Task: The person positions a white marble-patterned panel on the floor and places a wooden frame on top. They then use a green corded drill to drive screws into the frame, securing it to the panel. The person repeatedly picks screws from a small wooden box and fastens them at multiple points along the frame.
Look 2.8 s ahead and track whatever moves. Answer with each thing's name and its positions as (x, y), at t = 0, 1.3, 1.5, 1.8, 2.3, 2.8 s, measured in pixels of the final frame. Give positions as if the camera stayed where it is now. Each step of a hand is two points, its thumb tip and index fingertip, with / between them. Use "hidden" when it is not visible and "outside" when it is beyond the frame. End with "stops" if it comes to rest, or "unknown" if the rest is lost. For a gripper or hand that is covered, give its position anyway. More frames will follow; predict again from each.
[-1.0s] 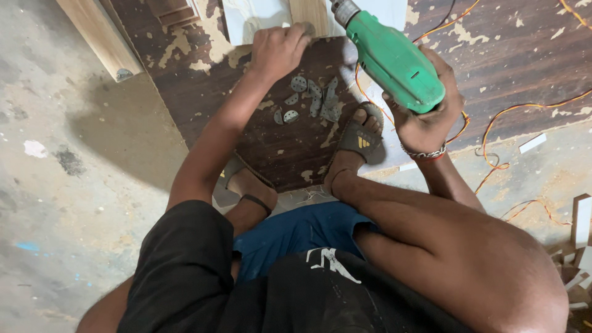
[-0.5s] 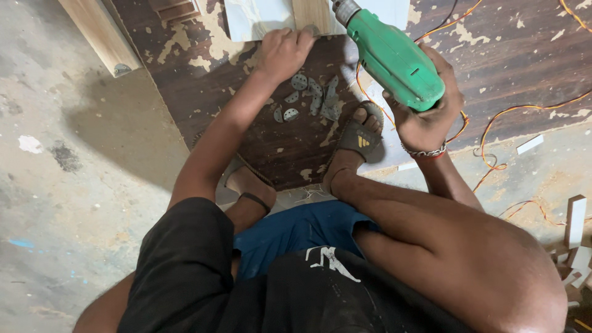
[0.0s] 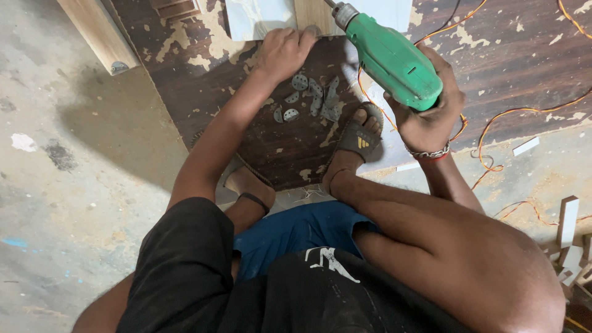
green corded drill: (390, 58) (373, 63) (370, 63) (368, 62) (366, 60) (343, 50)
right hand: (384, 91)/(419, 55) (382, 83)/(394, 44) (379, 85)/(390, 45) (378, 81)/(388, 42) (380, 80)/(386, 37) (360, 87)/(360, 23)

